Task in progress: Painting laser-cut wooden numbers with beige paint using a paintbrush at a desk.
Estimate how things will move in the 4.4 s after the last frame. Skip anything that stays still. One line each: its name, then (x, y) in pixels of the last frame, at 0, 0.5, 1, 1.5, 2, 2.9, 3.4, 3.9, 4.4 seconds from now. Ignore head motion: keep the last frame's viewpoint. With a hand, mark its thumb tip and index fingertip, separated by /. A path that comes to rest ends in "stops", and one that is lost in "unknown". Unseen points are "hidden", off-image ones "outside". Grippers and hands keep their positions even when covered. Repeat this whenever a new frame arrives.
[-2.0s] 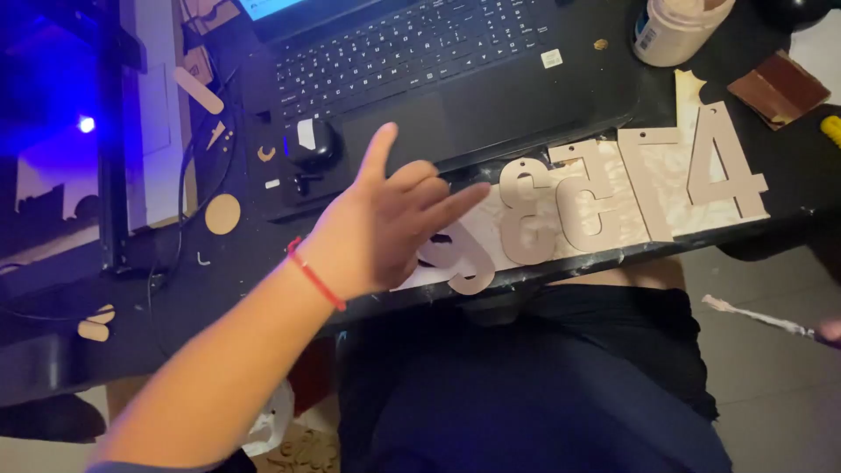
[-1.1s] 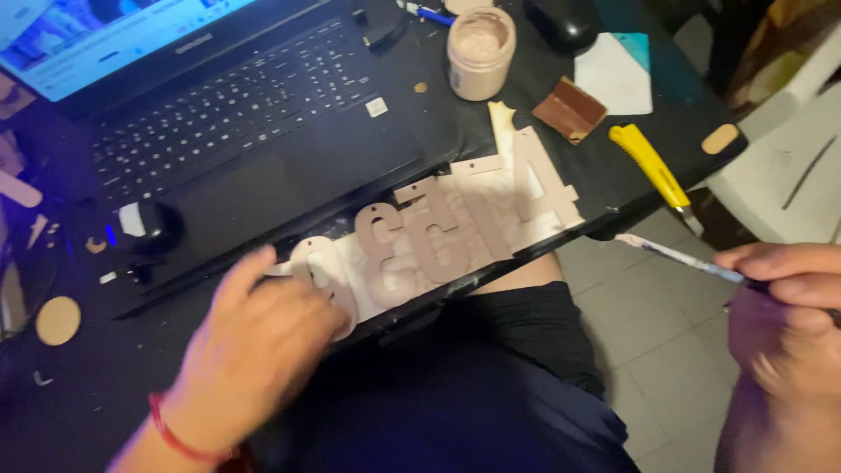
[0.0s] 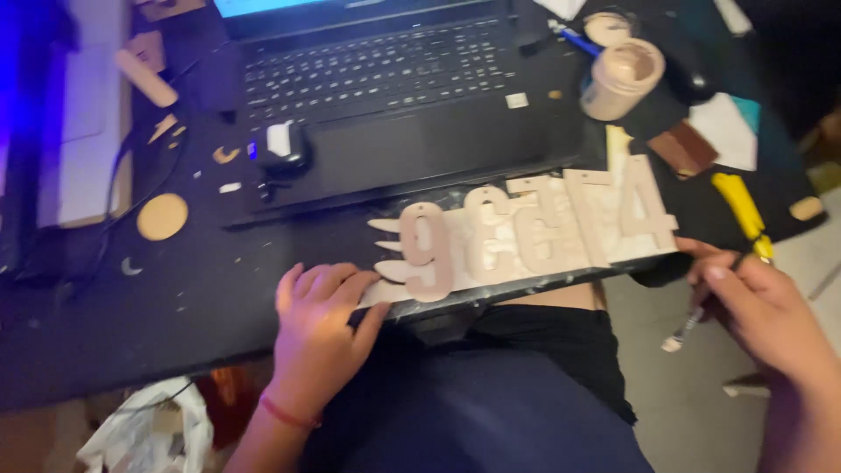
black-handled paintbrush: (710, 297) (703, 291) (690, 292) (698, 251) (663, 221) (727, 469) outside outside outside
wooden number 4: (644, 206) (644, 206) (644, 206) (644, 206) (618, 207) (588, 354) (510, 419) outside (511, 318)
left hand: (385, 304)/(378, 280) (353, 320)/(345, 300) (358, 310)/(346, 289) (357, 314)/(341, 280) (355, 313)/(334, 284) (600, 409)/(650, 381) outside/(606, 436) (456, 427)/(499, 381) (530, 375)/(496, 385)
right hand: (708, 268)/(693, 293) (680, 291)/(664, 310) (674, 289)/(645, 288) (707, 247)/(676, 242) (646, 239)/(643, 212) (637, 404)/(640, 367) (659, 445)/(681, 399) outside outside

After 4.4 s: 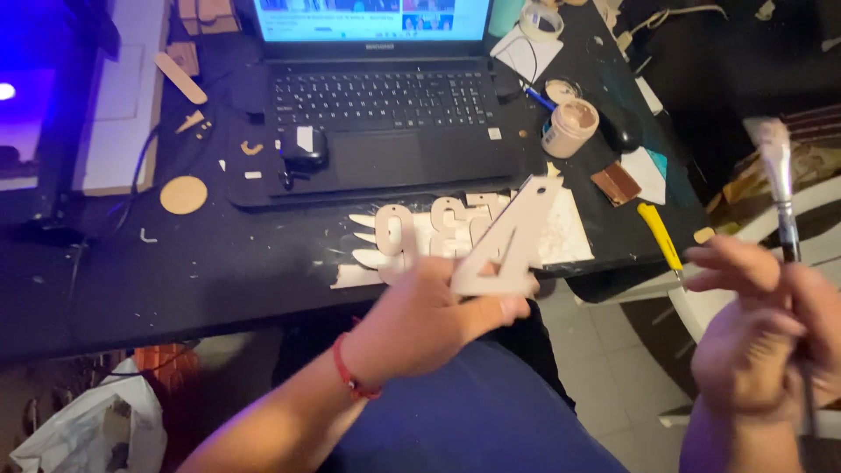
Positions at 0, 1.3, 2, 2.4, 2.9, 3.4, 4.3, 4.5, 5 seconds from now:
black-handled paintbrush: (794, 282) (719, 308) (738, 279) (650, 253) (629, 258) (636, 255) (610, 274) (591, 269) (587, 262)
wooden number 4: (506, 244) (628, 251) (655, 214) (591, 214) (579, 221) stops
wooden number 7: (498, 206) (498, 206) (498, 206) (498, 206) (498, 206) (498, 206) (498, 206) (498, 206) (537, 218)
left hand: (512, 301)/(487, 312) (632, 305)/(626, 267) (576, 360)/(586, 315) (528, 359)/(537, 332) (526, 356)/(537, 331) (522, 353)/(534, 330) (356, 278)/(354, 259) stops
right hand: (797, 332)/(753, 259) (650, 310)/(677, 321) (669, 269)/(679, 287) (613, 255)/(617, 261) (589, 265)/(597, 267) (592, 259)/(601, 260) (553, 291)/(578, 294) (536, 280)/(567, 285) (538, 273)/(564, 280)

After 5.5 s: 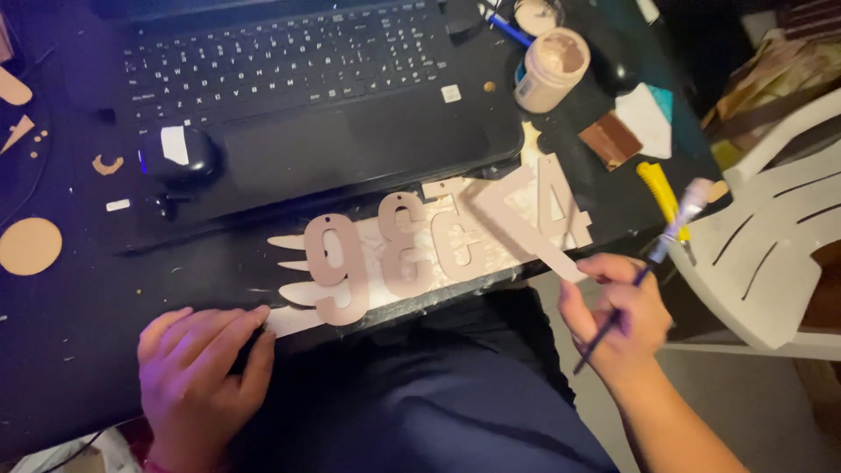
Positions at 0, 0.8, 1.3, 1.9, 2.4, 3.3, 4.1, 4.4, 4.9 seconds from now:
black-handled paintbrush: (640, 276) (685, 267) (683, 278) (675, 295) (583, 255) (631, 255) (695, 308) (718, 327) (686, 280)
wooden number 7: (518, 223) (820, 190) (814, 202) (552, 220) (511, 209) stops
wooden number 5: (456, 230) (456, 230) (456, 230) (456, 230) (456, 230) (544, 197) (642, 200) (678, 219) (578, 249)
left hand: (266, 324)/(268, 317) (254, 312)/(258, 310) (254, 312)/(259, 308) (261, 317)/(270, 318) stops
right hand: (566, 283)/(601, 312) (742, 284)/(726, 258) (733, 294)/(719, 268) (591, 289)/(628, 323) (521, 260)/(553, 282) (612, 248)/(618, 238) (670, 296)/(690, 294) (687, 312)/(711, 309) (627, 329)/(664, 337)

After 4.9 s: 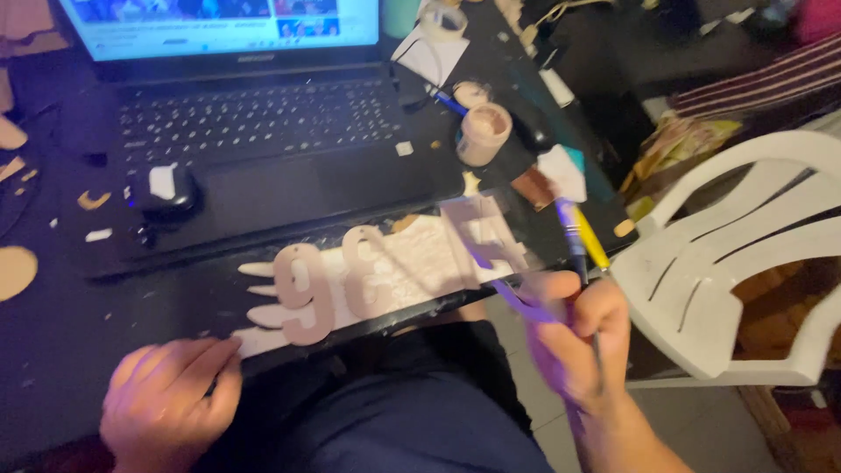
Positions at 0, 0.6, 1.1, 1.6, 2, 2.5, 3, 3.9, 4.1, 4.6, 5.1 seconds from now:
black-handled paintbrush: (583, 282) (456, 298) (480, 279) (467, 283) (508, 294) (591, 272) (505, 284) (698, 308) (709, 311) (689, 291) (578, 278)
wooden number 5: (497, 256) (398, 280) (430, 253) (426, 261) (428, 250) stops
wooden number 3: (367, 271) (367, 271) (367, 271) (359, 275) (393, 270) (394, 289) (386, 272) (517, 286) (526, 287) (518, 280) (375, 274)
left hand: (226, 349)/(234, 344) (228, 351)/(241, 349) (386, 337)/(382, 306) (397, 329)/(385, 312) (298, 312)/(339, 288) (408, 336)/(411, 315) (392, 316)/(389, 307) (432, 340)/(468, 318) (444, 358)/(476, 333) (436, 371)/(471, 301) (381, 328)/(386, 307)
right hand: (545, 325)/(575, 330) (443, 311)/(444, 327) (458, 305)/(466, 315) (438, 310)/(457, 317) (464, 314)/(486, 323) (538, 282)/(561, 302) (465, 303)/(487, 318) (612, 321)/(661, 335) (622, 323)/(673, 336) (606, 305)/(652, 313) (528, 299)/(551, 308)

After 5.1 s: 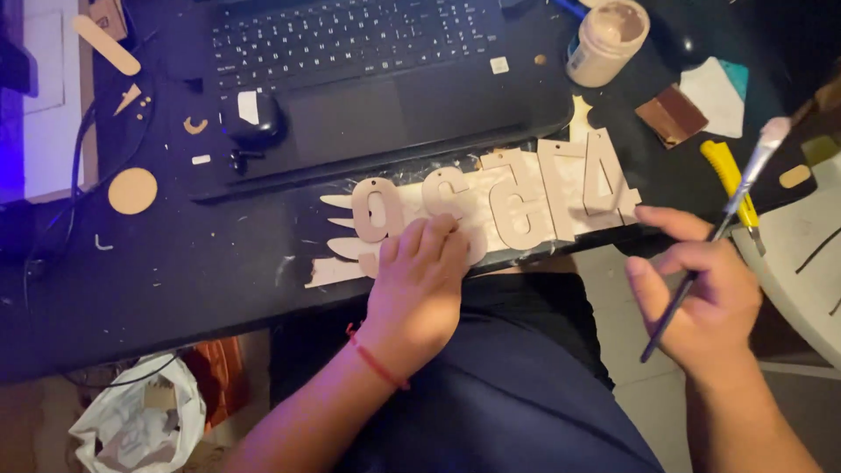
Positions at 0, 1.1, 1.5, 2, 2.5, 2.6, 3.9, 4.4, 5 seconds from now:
black-handled paintbrush: (711, 240) (609, 227) (607, 221) (688, 211) (677, 206) (684, 207) hidden outside outside
wooden number 4: (607, 179) (607, 179) (607, 179) (608, 181) (610, 182) (612, 182) outside outside outside
left hand: (453, 272)/(460, 251) (511, 285)/(512, 238) (514, 256)/(510, 237) (511, 260)/(513, 232) (519, 274)/(519, 255) (523, 277)/(523, 261) outside outside (823, 302)/outside
right hand: (633, 260)/(664, 274) (559, 245)/(582, 266) (555, 241)/(580, 260) (604, 225)/(641, 240) (622, 238)/(657, 237) (624, 239)/(664, 243) outside outside outside

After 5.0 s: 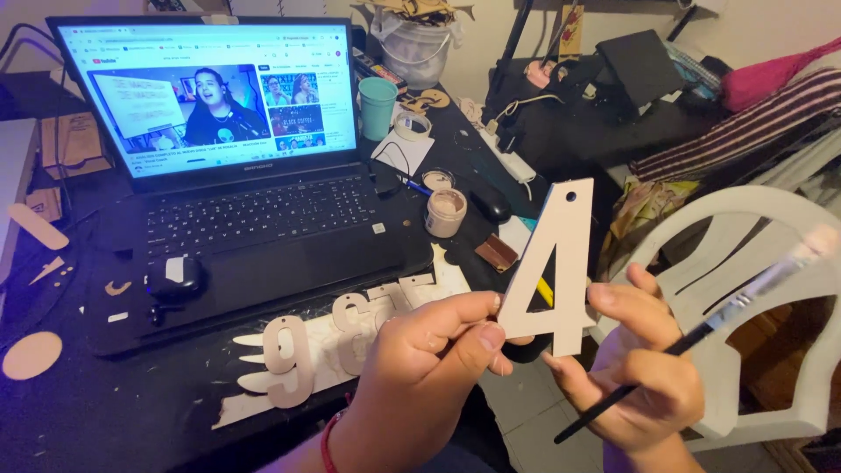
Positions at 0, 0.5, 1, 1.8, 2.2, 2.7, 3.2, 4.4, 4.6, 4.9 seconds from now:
black-handled paintbrush: (696, 336) (500, 310) (499, 375) (488, 396) (484, 398) (487, 404) (489, 405) (495, 311) (498, 313) (517, 315)
wooden number 4: (551, 268) (524, 290) (419, 387) (420, 387) (414, 383) (416, 388) (433, 388) (462, 299) stops
left hand: (497, 331)/(520, 323) (455, 270)/(453, 217) (398, 363)/(395, 365) (415, 443)/(409, 461) (412, 437)/(423, 442) (419, 444)/(430, 444) (441, 414)/(458, 428) (379, 369)/(363, 340) (376, 366)/(360, 352) (321, 339)/(339, 329)
right hand: (559, 358)/(612, 368) (558, 353)/(525, 313) (485, 404)/(500, 398) (453, 414)/(484, 425) (447, 416)/(479, 425) (451, 429)/(481, 430) (456, 449)/(483, 433) (463, 336)/(487, 334) (469, 339)/(491, 340) (480, 338)/(502, 339)

